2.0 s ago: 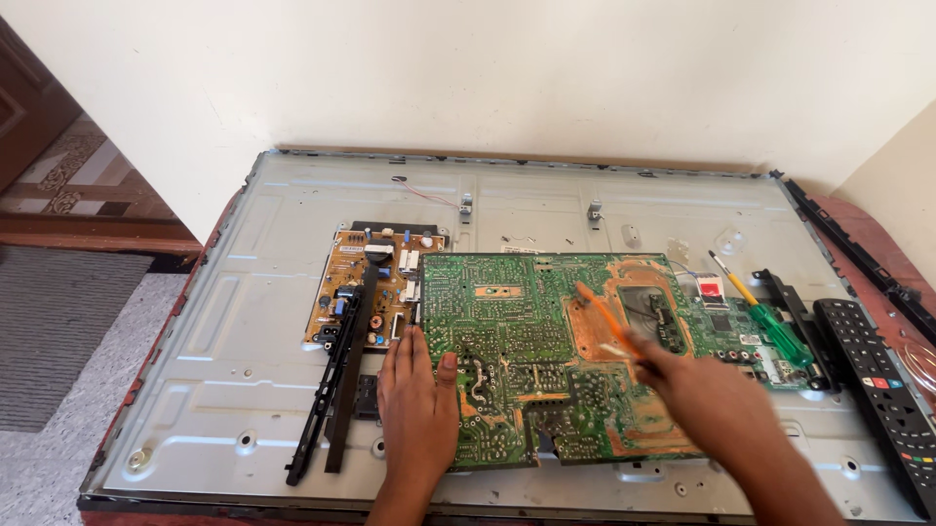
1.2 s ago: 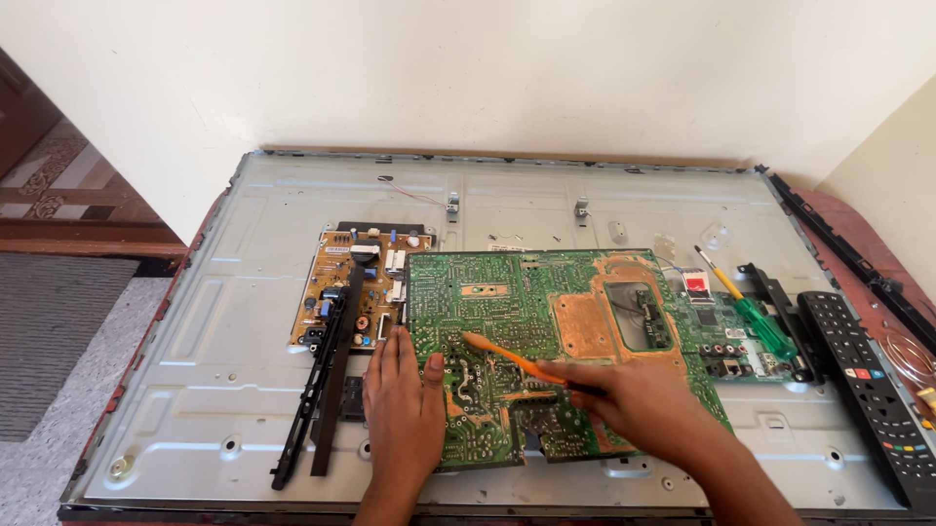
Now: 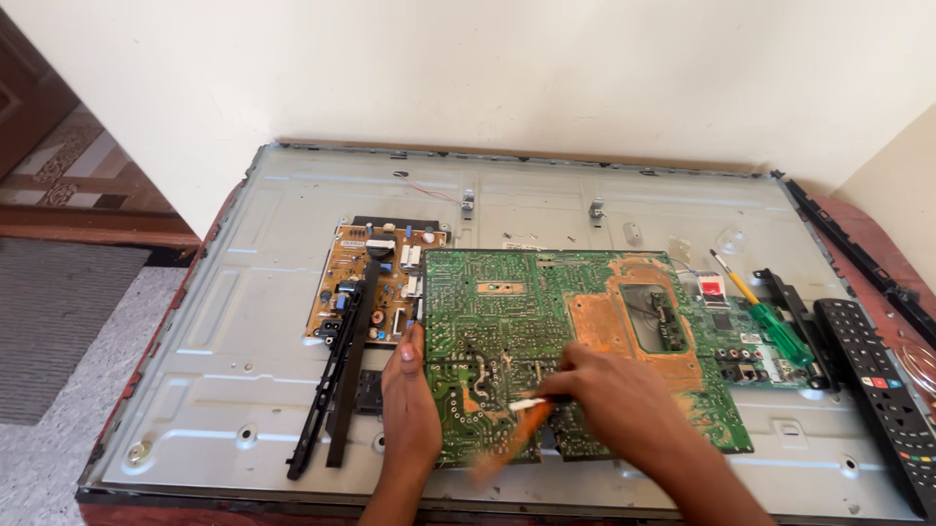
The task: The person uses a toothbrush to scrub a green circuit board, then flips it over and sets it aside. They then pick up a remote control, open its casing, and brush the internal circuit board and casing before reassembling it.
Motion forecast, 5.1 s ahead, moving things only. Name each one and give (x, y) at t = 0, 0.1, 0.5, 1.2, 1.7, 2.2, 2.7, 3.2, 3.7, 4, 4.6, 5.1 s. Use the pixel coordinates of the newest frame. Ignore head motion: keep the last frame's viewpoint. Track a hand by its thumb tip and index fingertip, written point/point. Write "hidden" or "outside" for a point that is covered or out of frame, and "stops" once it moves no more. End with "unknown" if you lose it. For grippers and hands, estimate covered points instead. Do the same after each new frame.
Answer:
orange toothbrush: (529, 424) (536, 383) (539, 333) (522, 359) (510, 356) (541, 355) (534, 416) (548, 402) (550, 368) (566, 407) (582, 349) (593, 339)
small red and black brush: (538, 400) (538, 398) (538, 388) (537, 371) (521, 371) (555, 366) hidden hidden hidden hidden hidden hidden
left hand: (405, 346)/(415, 326) (407, 345)/(415, 326) (411, 346)/(417, 327) (416, 350)/(414, 328) (418, 351)/(414, 327) (428, 350)/(414, 330) stops
right hand: (580, 392)/(538, 387) (573, 384)/(545, 366) (563, 360)/(551, 333) (556, 382)/(534, 354) (544, 380)/(521, 360) (576, 378)/(559, 359) (580, 414)/(551, 392) (594, 405)/(571, 383) (590, 374)/(570, 355) (609, 395)/(584, 374) (617, 365)/(597, 343) (631, 359)/(614, 336)

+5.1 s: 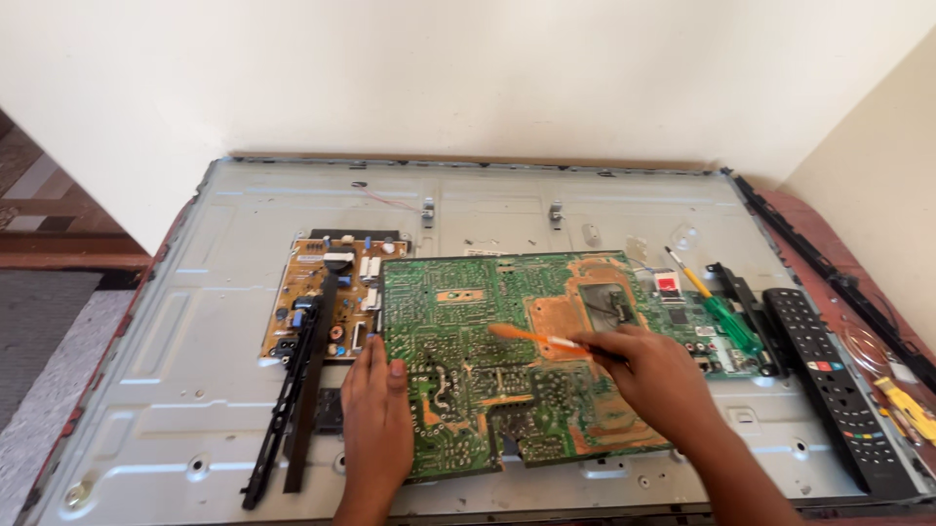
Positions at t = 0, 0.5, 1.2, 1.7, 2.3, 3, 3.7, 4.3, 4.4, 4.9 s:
orange toothbrush: (556, 342) (562, 340) (578, 412) (602, 419) (658, 369) (588, 393) (540, 382) (725, 365) (716, 367) (715, 349)
left hand: (398, 365)/(374, 340) (398, 366)/(372, 342) (441, 387)/(420, 338) stops
right hand: (593, 360)/(576, 338) (587, 358)/(572, 341) (615, 400)/(593, 380) (635, 409)/(620, 388) (659, 378)/(653, 358) (610, 412)/(601, 386) (548, 409)/(549, 371) (715, 368)/(722, 343) (706, 369)/(712, 356) (725, 356)/(734, 343)

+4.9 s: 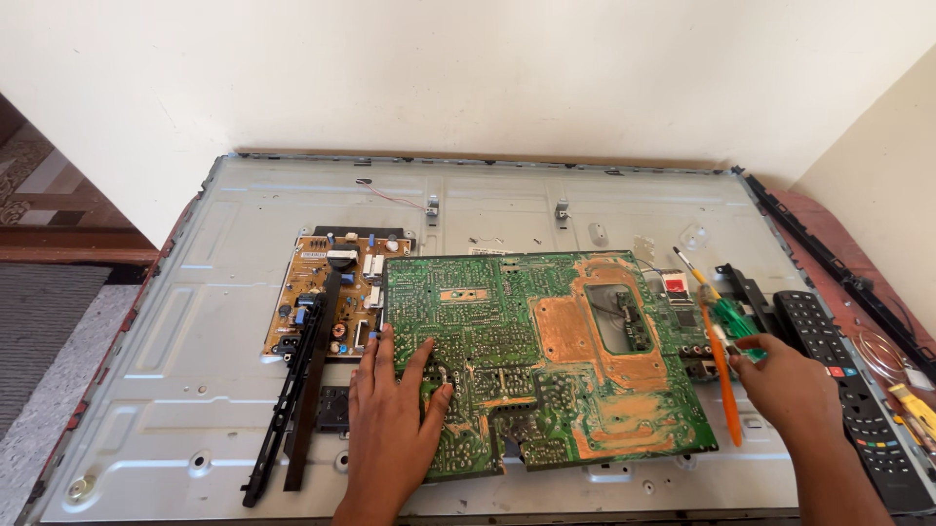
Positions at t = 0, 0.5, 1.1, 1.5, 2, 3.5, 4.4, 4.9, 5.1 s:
large green and brown circuit board: (538, 362) (534, 365) (532, 363) (529, 361) (567, 312) (568, 276) (795, 268) (763, 267) (755, 274)
small red and black brush: (716, 425) outside stops
left hand: (444, 384)/(426, 338) (417, 367)/(364, 339) (423, 376)/(367, 340) (388, 348)/(384, 350) (229, 360)/(308, 291) (229, 310)/(300, 267) (207, 359)/(276, 333) (218, 358)/(293, 327) (247, 361)/(316, 334)
right hand: (732, 361)/(741, 347) (636, 346)/(650, 320) (637, 326)/(660, 302) (675, 307)/(679, 291) (901, 314)/(819, 311) (765, 345)/(706, 262) (867, 283)/(866, 272) (853, 285)/(878, 276) (845, 291)/(876, 279)

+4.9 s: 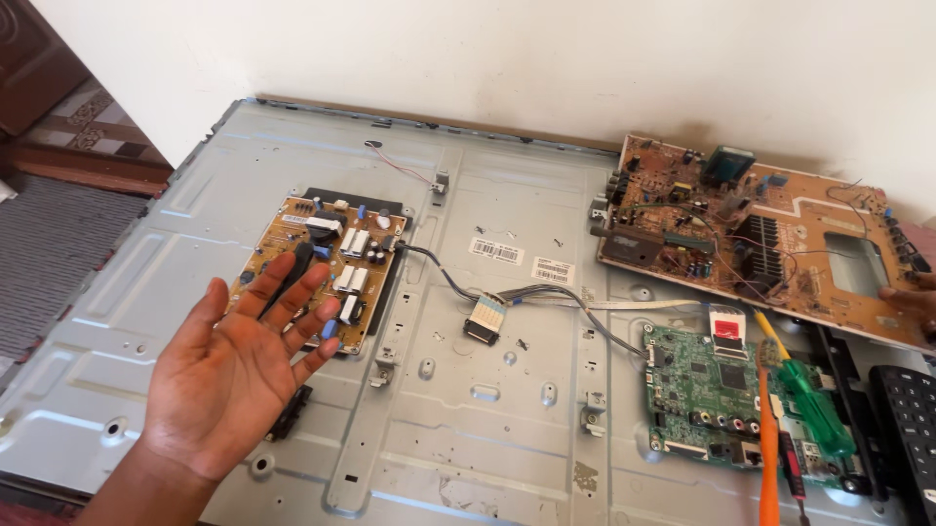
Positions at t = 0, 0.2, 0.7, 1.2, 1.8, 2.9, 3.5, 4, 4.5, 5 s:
large green and brown circuit board: (760, 237) (755, 242) (700, 199) stops
black remote control: (910, 446) (910, 446) (788, 447) (702, 446) (488, 460) (509, 393) (500, 372) (532, 330) (510, 356) (496, 374)
left hand: (218, 277)/(293, 260) (246, 284)/(315, 269) (383, 343)/(410, 338) (439, 373)/(458, 365) (494, 468)/(483, 394) (514, 393)/(504, 340) (485, 315)/(487, 313) (444, 294)/(435, 272) (419, 301)/(437, 276) (447, 342)/(420, 292)
right hand: (870, 280)/(899, 273) (861, 286)/(896, 277) (760, 388)/(800, 353) (755, 378)/(783, 346) (484, 442)/(514, 372) (532, 393)/(557, 332) (540, 385)/(528, 343) (702, 302)/(683, 297) (682, 316)/(670, 310) (628, 348)/(638, 310)

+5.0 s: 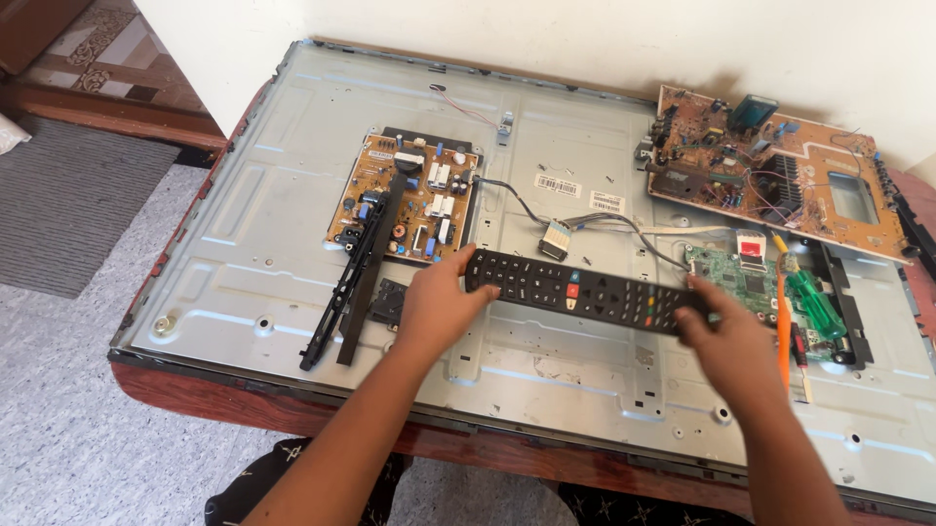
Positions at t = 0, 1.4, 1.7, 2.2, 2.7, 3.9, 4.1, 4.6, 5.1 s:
orange toothbrush: (784, 321) (778, 319) (778, 321) (773, 300) (618, 335) (572, 317) (512, 319) (538, 321) (583, 308)
black remote control: (588, 294) (578, 326) (577, 325) (577, 324) (575, 322) (571, 320) (571, 318) (569, 318) (563, 321)
left hand: (497, 290)/(473, 239) (471, 328)/(504, 285) (462, 330)/(508, 284) (461, 323)/(506, 286) (474, 319)/(508, 285) (475, 337)/(488, 288) stops
right hand: (680, 316)/(692, 280) (760, 365)/(786, 330) (781, 365)/(807, 310) (781, 341)/(791, 302) (658, 349)/(657, 339) (624, 336)/(610, 312) (575, 342)/(556, 321) (598, 345)/(580, 325) (600, 350)/(583, 329)

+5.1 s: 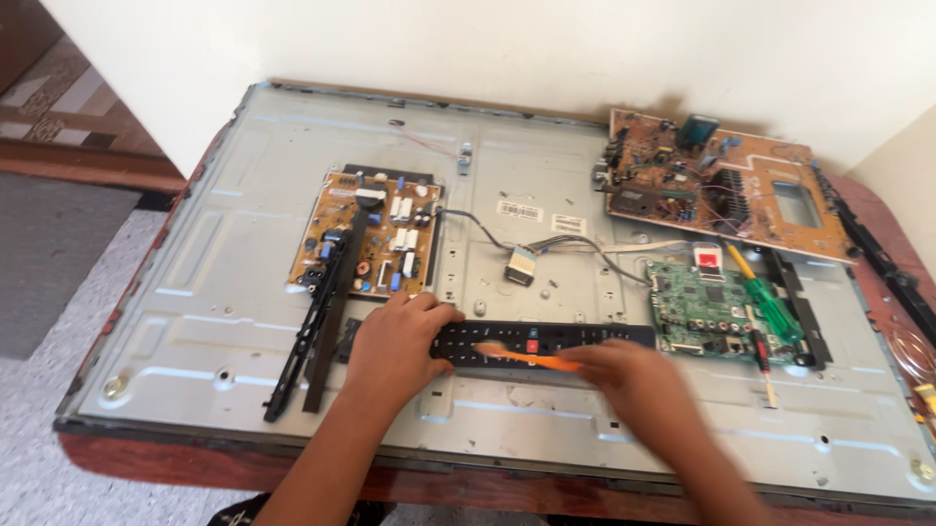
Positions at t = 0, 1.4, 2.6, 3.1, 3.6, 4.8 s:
orange toothbrush: (547, 361) (528, 341) (573, 370) (638, 355) (551, 402) (550, 408)
black remote control: (541, 346) (542, 345) (544, 344) (543, 344) (543, 342) (510, 334)
left hand: (448, 373)/(459, 318) (447, 375)/(457, 315) (449, 374)/(462, 314) (448, 374)/(461, 314) (448, 370)/(461, 312) (498, 283)/(521, 293)
right hand: (580, 373)/(562, 352) (567, 365)/(545, 337) (604, 377)/(581, 354) (662, 368)/(650, 349) (585, 407)/(565, 392) (513, 341)/(521, 309)

